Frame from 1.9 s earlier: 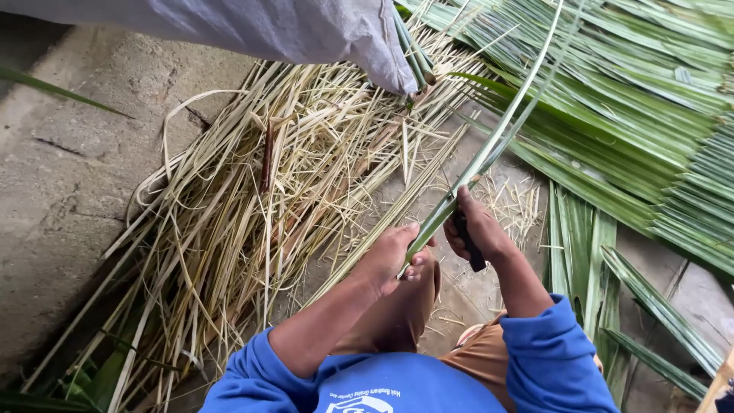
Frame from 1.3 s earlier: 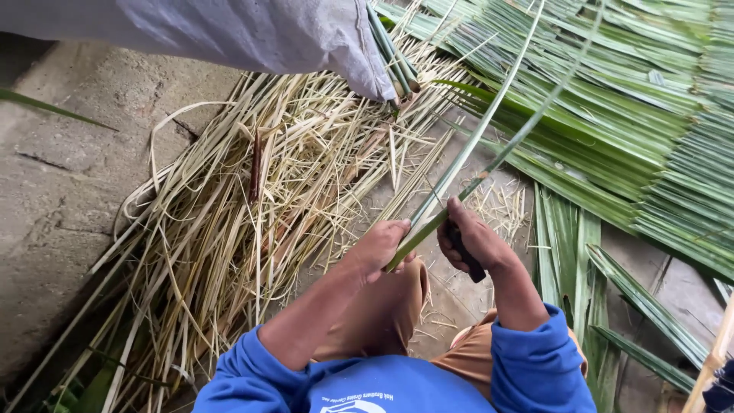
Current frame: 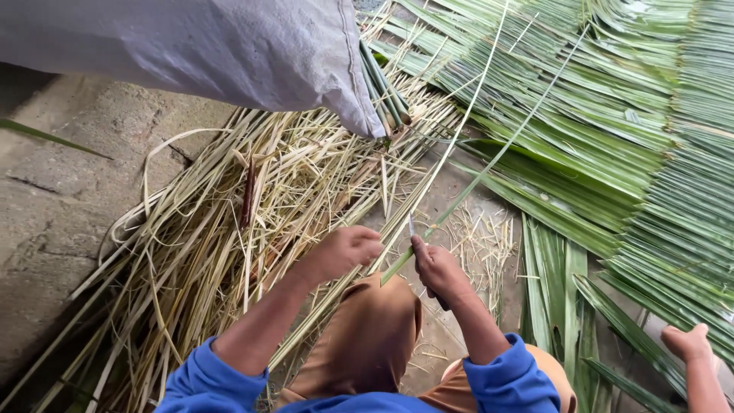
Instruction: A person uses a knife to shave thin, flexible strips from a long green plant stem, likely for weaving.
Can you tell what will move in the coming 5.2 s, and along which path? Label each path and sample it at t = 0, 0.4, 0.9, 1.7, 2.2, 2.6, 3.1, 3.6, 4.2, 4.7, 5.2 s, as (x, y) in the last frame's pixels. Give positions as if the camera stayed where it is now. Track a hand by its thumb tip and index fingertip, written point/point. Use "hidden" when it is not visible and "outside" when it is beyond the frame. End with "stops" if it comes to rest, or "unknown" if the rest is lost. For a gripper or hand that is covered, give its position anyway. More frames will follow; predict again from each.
knife with dark wooden handle: (423, 262) (422, 262) (464, 243) (454, 243) (488, 249) (496, 234) (497, 226) (498, 229) (486, 235) (472, 245) (455, 252)
long green stem with pale split face: (428, 181) (428, 181) (428, 181) (428, 181) (428, 181) (428, 181) (428, 181) (428, 181) (428, 181) (428, 181) (426, 153)
thin green stem strip: (505, 149) (501, 151) (405, 178) (367, 267) (373, 259) (374, 261) (373, 256) (375, 257) (352, 286) hidden hidden
left hand: (381, 252)/(379, 238) (407, 268)/(398, 260) (268, 317)/(267, 320) outside (339, 301)/(338, 304) (334, 311)/(332, 312) (326, 323)/(326, 320) (304, 340)/(310, 333) (250, 405)/(247, 408) (354, 285)/(349, 281) (346, 289)/(343, 287)
right hand: (417, 238)/(420, 276) (417, 241)/(423, 281) (444, 247)/(461, 265) (439, 246)/(456, 267) (466, 248)/(480, 262) (478, 234)/(492, 257) (479, 228)/(494, 249) (480, 230)/(494, 249) (470, 236)/(483, 250) (457, 249)/(470, 261) (443, 255)/(461, 268)

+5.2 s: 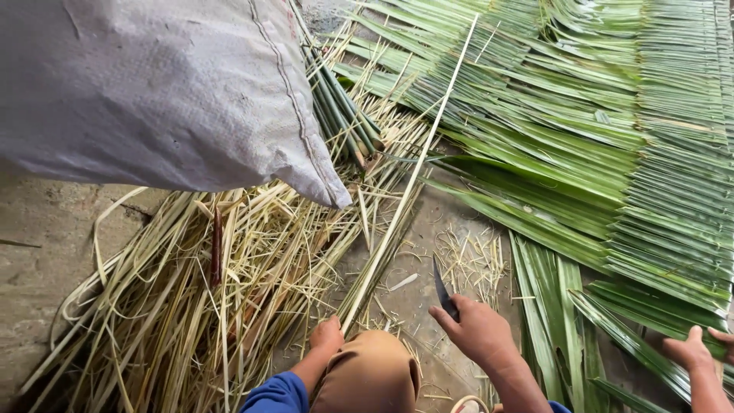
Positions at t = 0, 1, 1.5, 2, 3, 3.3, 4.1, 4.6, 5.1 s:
knife with dark wooden handle: (447, 303) (443, 303) (444, 348) (480, 348) (471, 284) (467, 287) (452, 394) (475, 358) (463, 351)
long green stem with pale split face: (401, 206) (390, 198) (450, 222) (472, 211) (477, 205) (475, 201) (450, 206) stops
left hand: (338, 333)/(335, 330) (320, 320)/(320, 326) (425, 310)/(421, 312) (466, 229)/(489, 244) (468, 202)/(479, 220) (468, 202)/(479, 220) (442, 199)/(456, 209) (456, 232)/(455, 241) (455, 283)/(445, 268)
right hand: (434, 310)/(456, 318) (430, 313)/(446, 323) (429, 321)/(431, 325) (472, 343)/(465, 332) (477, 289)/(481, 316) (475, 296)/(478, 323) (458, 379)/(449, 406) (456, 334)/(455, 334) (440, 334)/(443, 336)

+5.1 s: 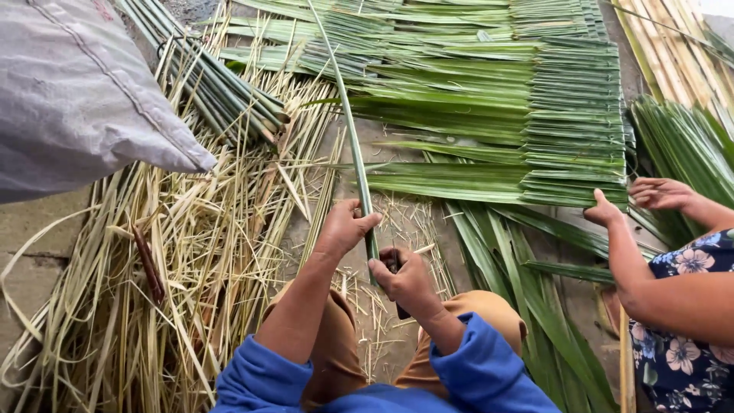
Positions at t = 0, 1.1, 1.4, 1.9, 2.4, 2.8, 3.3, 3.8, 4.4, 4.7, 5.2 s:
knife with dark wooden handle: (395, 272) (392, 273) (391, 269) (363, 261) (340, 282) (339, 280) (362, 202) (335, 250) (324, 193) (316, 184) (334, 240)
long green stem with pale split face: (354, 143) (346, 142) (327, 143) (325, 171) (312, 172) (310, 169) (308, 175) (286, 179) (262, 200) (286, 172) (336, 198)
left hand: (379, 218)/(370, 208) (295, 268)/(289, 257) (277, 294)/(272, 279) (280, 270)/(291, 274) (294, 288)/(308, 275) (299, 281)/(307, 288) (295, 312)/(310, 318) (272, 313)/(288, 316) (235, 383)/(259, 379) outside/(219, 411) (293, 259)/(267, 248)
right hand: (370, 264)/(374, 266) (389, 250)/(378, 253) (386, 252)/(380, 255) (348, 246)/(344, 239) (322, 269)/(313, 260) (318, 268)/(308, 259) (349, 187)/(342, 181) (307, 233)/(299, 228) (304, 170)/(306, 168) (298, 167)/(299, 161) (323, 227)/(323, 223)

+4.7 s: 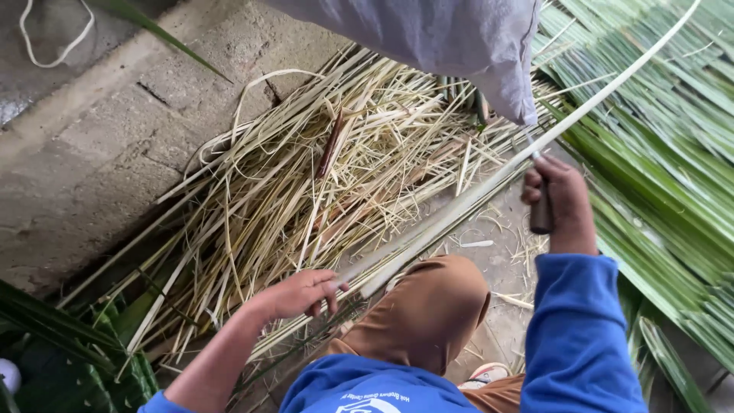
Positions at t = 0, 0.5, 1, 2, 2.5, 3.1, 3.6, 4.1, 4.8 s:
knife with dark wooden handle: (539, 184) (488, 237) (483, 260) (569, 233) (611, 240) (560, 241) (572, 235) (599, 241) (497, 244)
long green stem with pale split face: (522, 157) (524, 206) (566, 201) (500, 231) (489, 239) (488, 231) (479, 236) (475, 241) (443, 246)
left hand: (335, 284)/(347, 288) (452, 226)/(435, 202) (442, 249)/(433, 254) (388, 268)/(389, 270) (336, 274)/(336, 271) (453, 239)/(452, 241) (431, 252)/(429, 251) (391, 265)/(388, 260) (337, 312)/(331, 319)
right hand: (540, 160)/(539, 156) (490, 220)/(489, 217) (481, 240)/(477, 237) (576, 215)/(577, 218) (627, 217)/(621, 213) (564, 221)/(563, 221) (574, 214)/(573, 216) (600, 216)/(594, 215) (492, 223)/(490, 224)

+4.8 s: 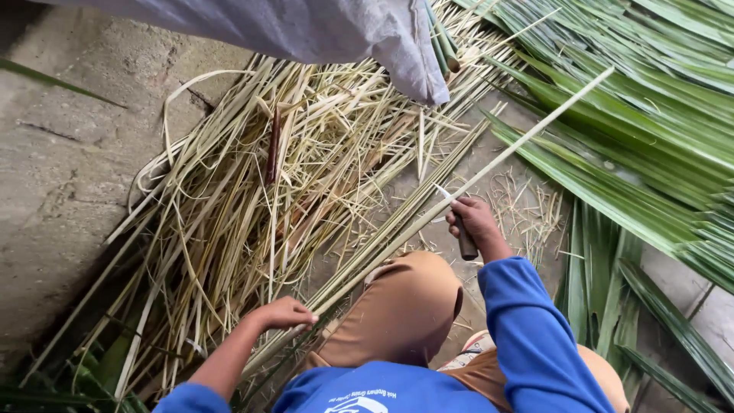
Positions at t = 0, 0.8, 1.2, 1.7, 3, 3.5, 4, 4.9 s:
knife with dark wooden handle: (460, 220) (453, 230) (453, 226) (512, 198) hidden (517, 230) (634, 232) (675, 169)
long green stem with pale split face: (407, 233) (428, 218) (424, 219) (424, 231) (381, 252) (390, 253) (362, 276) (380, 271)
pale pith strip: hidden hidden hidden hidden hidden (469, 218) (543, 220) (359, 106)
left hand: (312, 322)/(308, 329) (423, 223)/(422, 236) (422, 220)/(420, 234) (431, 245)/(423, 250) (409, 247)/(407, 256) (468, 227)/(463, 234) (396, 246)/(394, 246) (179, 115)/(178, 109)
right hand: (452, 201)/(451, 201) (445, 209)/(442, 210) (446, 206)/(448, 205) (507, 179)/(509, 175) unknown

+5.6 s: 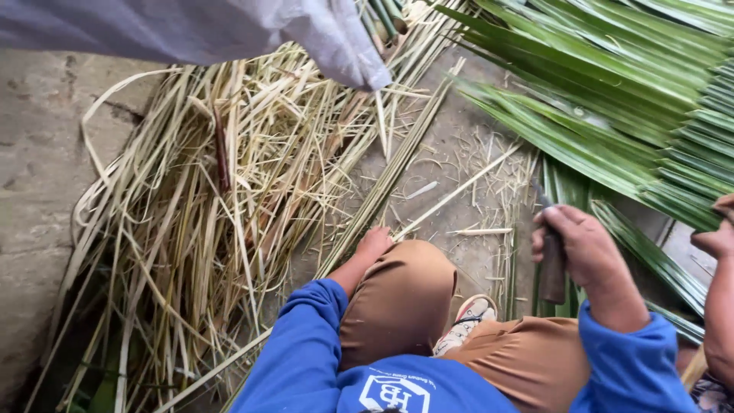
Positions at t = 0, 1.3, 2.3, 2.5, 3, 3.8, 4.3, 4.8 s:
knife with dark wooden handle: (552, 239) (483, 195) (658, 141) (586, 159) (491, 193) (443, 197) (447, 204) (444, 208)
long green stem with pale split face: (373, 252) (358, 261) (339, 279) (341, 274) (342, 291) (324, 288) (359, 206) (346, 197)
left hand: (388, 239)/(388, 232) (361, 252)/(365, 264) (337, 282)/(341, 289) (343, 280)/(346, 278) (357, 281)/(363, 273) (353, 261)/(360, 253) (382, 177)/(388, 162) (366, 166)/(379, 159)
right hand: (551, 211)/(538, 219) (470, 174)/(469, 177) (659, 109)/(655, 108) (585, 138)/(585, 141) (485, 176)/(502, 170) (436, 171)/(456, 169) (442, 187)/(450, 186) (440, 191)/(447, 192)

